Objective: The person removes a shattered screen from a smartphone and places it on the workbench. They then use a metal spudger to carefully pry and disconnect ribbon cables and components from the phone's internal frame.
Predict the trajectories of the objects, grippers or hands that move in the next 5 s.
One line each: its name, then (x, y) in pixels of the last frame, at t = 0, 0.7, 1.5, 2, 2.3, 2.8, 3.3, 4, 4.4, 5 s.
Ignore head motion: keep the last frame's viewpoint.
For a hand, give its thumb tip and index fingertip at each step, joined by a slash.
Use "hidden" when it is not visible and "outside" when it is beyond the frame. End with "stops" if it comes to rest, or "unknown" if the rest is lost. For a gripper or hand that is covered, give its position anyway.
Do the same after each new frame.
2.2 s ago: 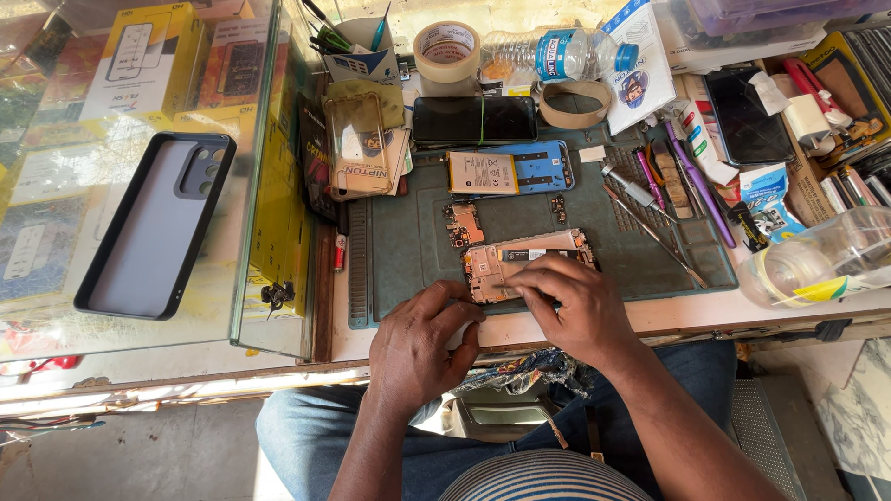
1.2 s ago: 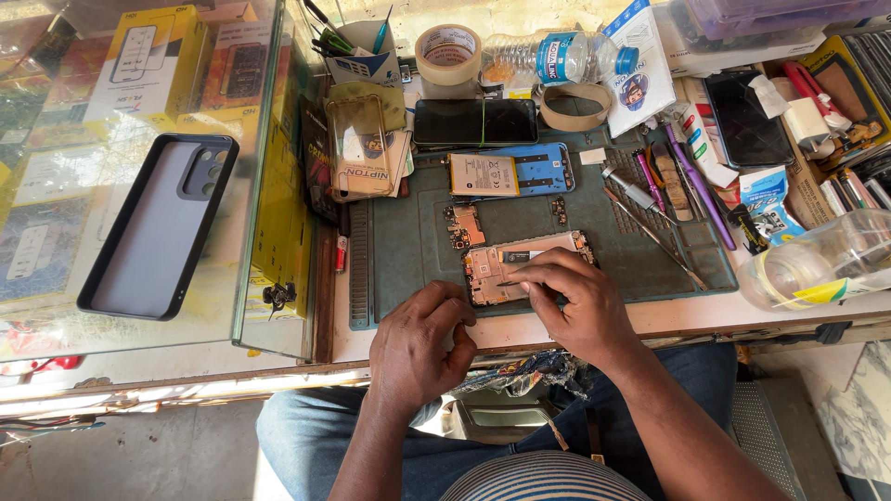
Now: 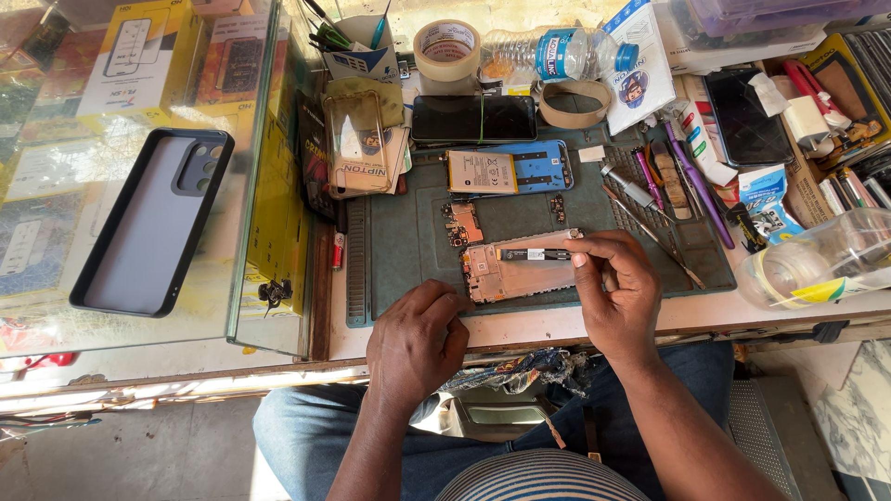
smartphone frame with cracked black screen: (526, 266) (526, 266) (526, 272) (533, 274) (534, 277) (522, 252) (504, 265) (491, 278) (496, 288) (490, 295)
small thin metal pry blade: (564, 249) (615, 240) hidden hidden hidden hidden hidden (628, 264) (628, 264) (625, 248)
left hand: (453, 317)/(462, 309) (461, 310)/(456, 302) (461, 310)/(458, 302) (462, 315)/(457, 305) (460, 315)/(457, 306) (481, 312)/(454, 292) (515, 298)/(459, 230) (511, 296)/(467, 218) (513, 294)/(470, 219) (498, 291)/(478, 232)
right hand: (577, 257)/(571, 249) (633, 243)/(623, 230) (552, 290)/(539, 237) (556, 293)/(539, 230) (558, 258)/(538, 236) (564, 259)/(559, 238) (544, 282)/(547, 265) (528, 347)/(510, 273) (540, 343)/(523, 276) (618, 254)/(627, 246)

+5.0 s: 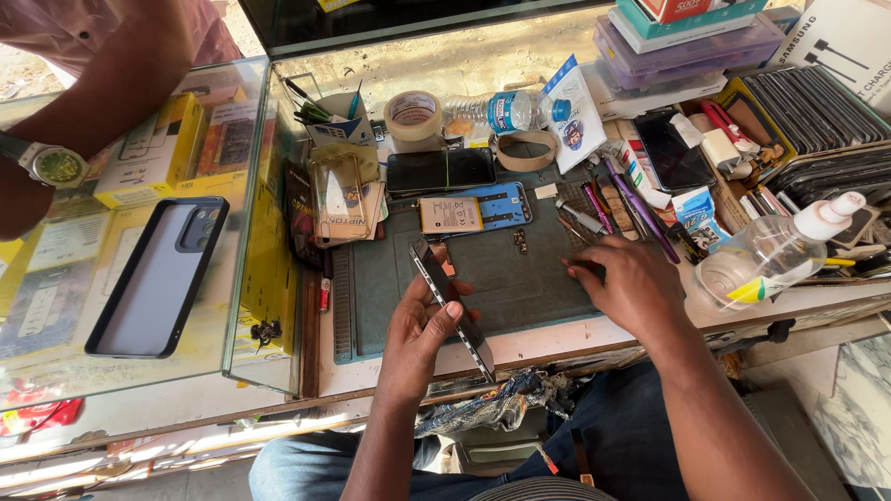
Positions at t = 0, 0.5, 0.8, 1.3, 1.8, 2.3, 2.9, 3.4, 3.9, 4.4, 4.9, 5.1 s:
smartphone frame with cracked black screen: (454, 312) (455, 327) (459, 348) (469, 381) (486, 397) (482, 395) (474, 382) (473, 380) (452, 365) (455, 363) (460, 362) (466, 359)
small thin metal pry blade: (572, 262) (567, 263) (539, 280) (505, 299) (493, 307) (501, 307) (502, 327) (499, 336) (513, 361) stops
left hand: (459, 306)/(443, 259) (458, 329)/(451, 274) (452, 347)/(464, 286) (435, 376)/(496, 336) (461, 395)/(503, 343) (450, 391)/(504, 344) (447, 398)/(484, 315) (442, 399)/(467, 330) (423, 381)/(450, 300) (427, 383)/(452, 303) (437, 382)/(457, 302) (454, 389)/(465, 304)
right hand: (573, 269)/(581, 262) (569, 274)/(578, 269) (538, 288)/(541, 281) (515, 310)/(509, 296) (512, 319)/(503, 307) (519, 320)/(513, 306) (518, 330)/(508, 318) (511, 343)/(502, 331) (527, 364)/(518, 353) stops

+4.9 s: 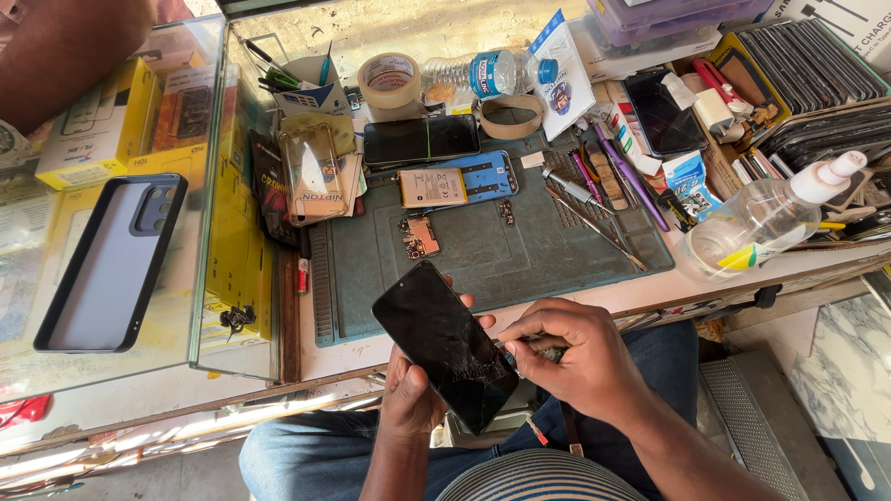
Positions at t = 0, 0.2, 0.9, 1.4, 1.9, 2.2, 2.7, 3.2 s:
smartphone frame with cracked black screen: (445, 347) (451, 343) (455, 343) (442, 332) (443, 320) (442, 320) (453, 313) (448, 305)
small thin metal pry blade: (501, 347) (503, 346) (509, 342) (513, 340) (507, 387) (499, 395) (502, 392) (514, 370)
left hand: (421, 370)/(442, 284) (438, 376)/(450, 286) (424, 359)/(459, 289) (403, 346)/(436, 278) (406, 331)/(437, 270) (409, 333)/(437, 272) (424, 329)/(439, 265) (429, 321)/(432, 256)
right hand: (511, 347)/(504, 337) (511, 352)/(507, 334) (529, 336)/(517, 334) (535, 345)/(523, 334) (517, 391)/(516, 380) (511, 403)/(507, 393) (515, 398)/(510, 383) (520, 379)/(522, 367)

